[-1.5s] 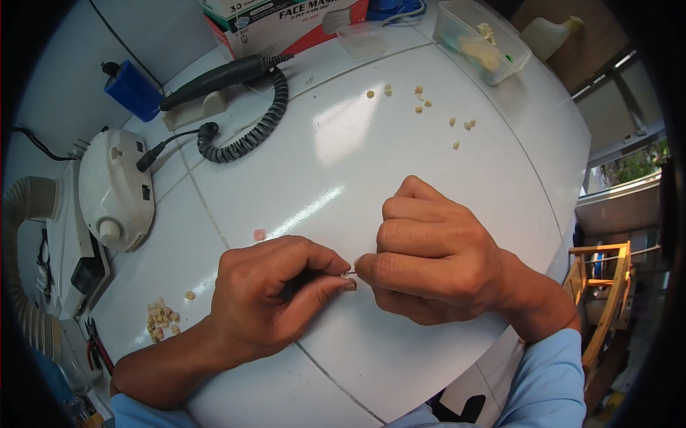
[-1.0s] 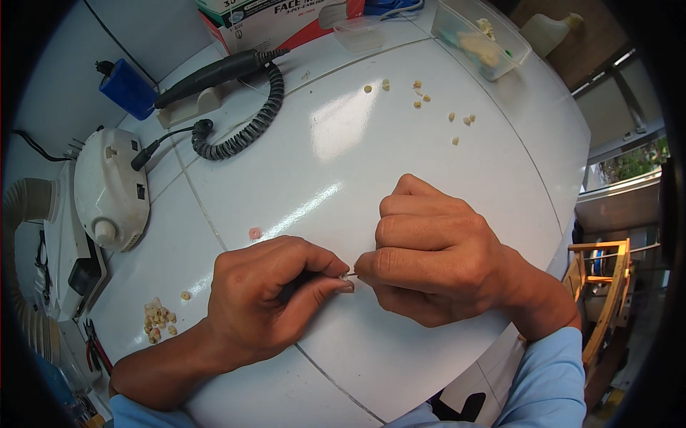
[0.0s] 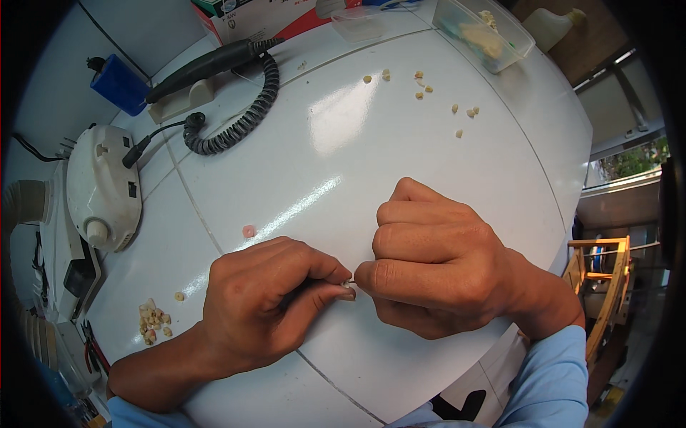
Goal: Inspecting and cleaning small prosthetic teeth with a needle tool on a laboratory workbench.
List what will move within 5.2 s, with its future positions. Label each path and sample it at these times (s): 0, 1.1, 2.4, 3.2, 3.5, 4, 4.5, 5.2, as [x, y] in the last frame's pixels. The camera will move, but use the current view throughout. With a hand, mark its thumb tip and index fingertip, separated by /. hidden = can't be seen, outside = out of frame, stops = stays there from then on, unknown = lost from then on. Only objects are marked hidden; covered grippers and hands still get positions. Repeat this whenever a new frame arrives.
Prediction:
thin metal needle tool: [353, 281] [357, 283] [352, 281] [353, 287] [353, 287] [355, 286] [351, 280] [412, 147]
small ivory prosthetic tooth: [346, 284] [348, 286] hidden [348, 288] [348, 288] [349, 287] [346, 285] [371, 267]
right hand: [381, 277]/[371, 281] [386, 279]/[377, 280] [382, 276]/[372, 281] [380, 284]/[376, 290] [379, 282]/[376, 289] [382, 279]/[380, 287] [383, 274]/[373, 280] [421, 159]/[421, 159]

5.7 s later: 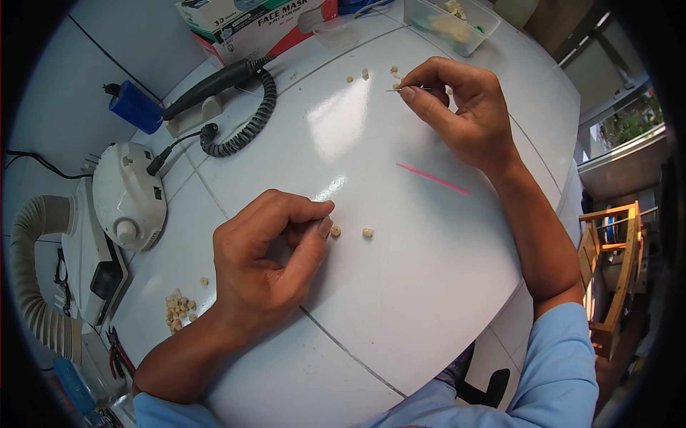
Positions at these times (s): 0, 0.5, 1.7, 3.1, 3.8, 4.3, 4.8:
thin metal needle tool: [407, 89] [405, 89] [396, 99] [359, 229] [357, 237] [355, 241] [355, 244]
small ivory prosthetic tooth: [368, 232] [368, 232] hidden [344, 235] [345, 243] stops
left hand: [315, 231]/[322, 216] [307, 227]/[320, 213] [355, 250]/[366, 232] [331, 257]/[330, 244] [332, 259]/[335, 244] [326, 257]/[333, 243] [336, 262]/[336, 246]
right hand: [409, 94]/[408, 97] [406, 95]/[406, 97] [397, 103]/[398, 106] [377, 231]/[367, 222] [378, 235]/[368, 227] [387, 239]/[367, 232] [385, 239]/[368, 232]

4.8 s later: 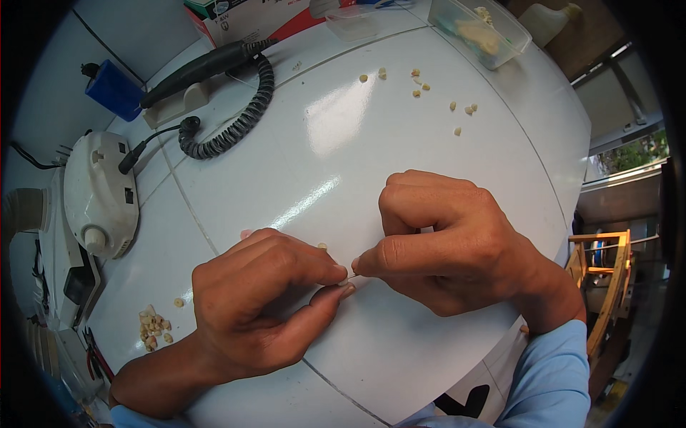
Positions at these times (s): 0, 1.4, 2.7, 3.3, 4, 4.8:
thin metal needle tool: [354, 276] [354, 284] [345, 256] [352, 262] stops
small ivory prosthetic tooth: [344, 281] [348, 287] [335, 265] [339, 274] [344, 281] [339, 273]
left hand: [329, 291]/[332, 278] [334, 295]/[333, 281] [315, 272]/[314, 267] [334, 282]/[326, 264] [339, 289]/[337, 270] [318, 285]/[324, 274]
right hand: [387, 271]/[371, 266] [377, 278]/[393, 273] [378, 246]/[350, 243] [374, 262]/[366, 255] [371, 267]/[364, 263] [372, 262]/[367, 259]

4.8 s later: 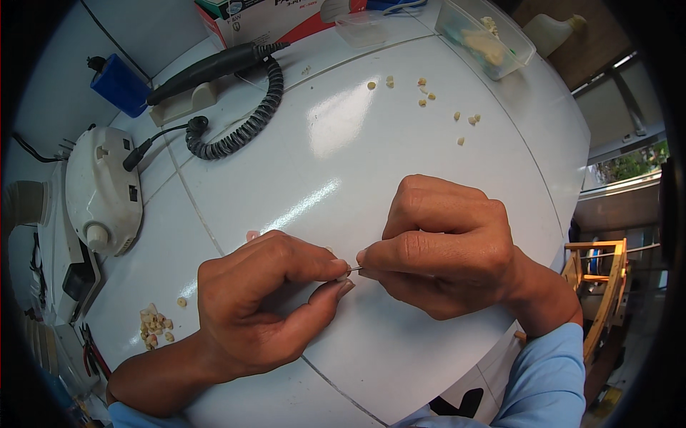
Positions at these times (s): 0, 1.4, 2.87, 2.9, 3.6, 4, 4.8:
thin metal needle tool: [356, 269] [357, 280] [359, 287] [360, 286] [360, 280] [355, 283] [361, 290]
small ivory prosthetic tooth: [343, 276] [346, 289] [351, 290] [351, 290] [350, 285] [350, 288] [355, 293]
left hand: [321, 287]/[329, 276] [328, 297]/[335, 288] [332, 296]/[339, 283] [332, 297]/[340, 284] [328, 294]/[331, 286] [327, 296]/[332, 290] [329, 301]/[337, 296]
right hand: [375, 265]/[371, 263] [382, 279]/[376, 276] [386, 280]/[395, 279] [386, 282]/[396, 281] [388, 277]/[392, 279] [382, 287]/[372, 283] [387, 290]/[378, 289]

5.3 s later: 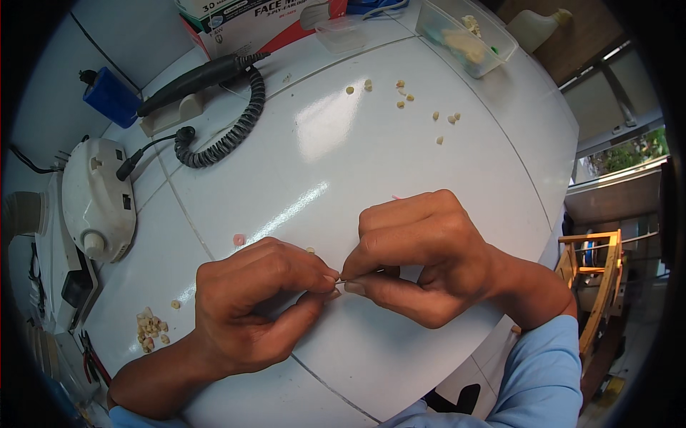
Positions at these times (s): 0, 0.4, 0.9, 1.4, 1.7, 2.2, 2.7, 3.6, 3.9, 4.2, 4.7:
thin metal needle tool: [343, 281] [345, 288] [344, 271] [347, 263] [347, 259] [345, 262] [341, 268] [341, 254] [343, 254] [339, 263] [339, 264]
small ivory prosthetic tooth: [338, 287] [341, 291] [335, 277] [340, 271] [330, 266] [329, 267] [327, 268] [322, 265] [322, 263] [325, 266] [328, 269]
left hand: [313, 293]/[320, 289] [316, 298]/[319, 287] [325, 287]/[322, 272] [330, 284]/[325, 269] [312, 278]/[315, 265] [308, 280]/[306, 264] [316, 279]/[322, 261] [315, 274]/[315, 255] [314, 274]/[315, 255] [316, 275]/[320, 257] [310, 279]/[318, 264]
right hand: [371, 283]/[375, 280] [369, 289]/[359, 287] [367, 273]/[358, 272] [361, 262]/[360, 257] [372, 259]/[367, 256] [364, 263]/[364, 259] [374, 266]/[355, 268] [364, 253]/[361, 249] [365, 254]/[362, 252] [364, 266]/[362, 261] [361, 258]/[366, 260]

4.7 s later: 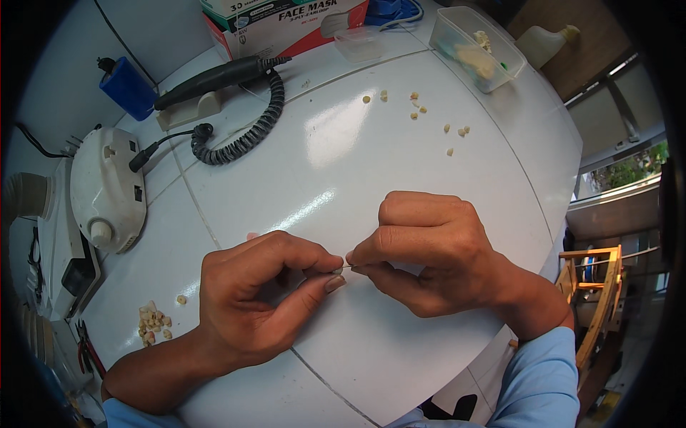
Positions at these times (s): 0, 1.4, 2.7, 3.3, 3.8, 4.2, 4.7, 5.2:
thin metal needle tool: [349, 266] [352, 280] [354, 269] [351, 270] [353, 278] [354, 271] [353, 261] [351, 251]
small ivory prosthetic tooth: [338, 271] [349, 285] [335, 269] [341, 275] [347, 281] [344, 275] [346, 280] [332, 270]
left hand: [319, 280]/[329, 266] [323, 292]/[334, 280] [321, 278]/[327, 258] [331, 286]/[332, 269] [327, 285]/[332, 271] [332, 284]/[333, 268] [329, 290]/[330, 275] [321, 283]/[325, 262]
right hand: [371, 262]/[376, 263] [375, 279]/[375, 281] [370, 269]/[393, 265] [370, 269]/[384, 269] [368, 281]/[380, 279] [370, 269]/[383, 269] [374, 276]/[390, 277] [369, 256]/[368, 252]

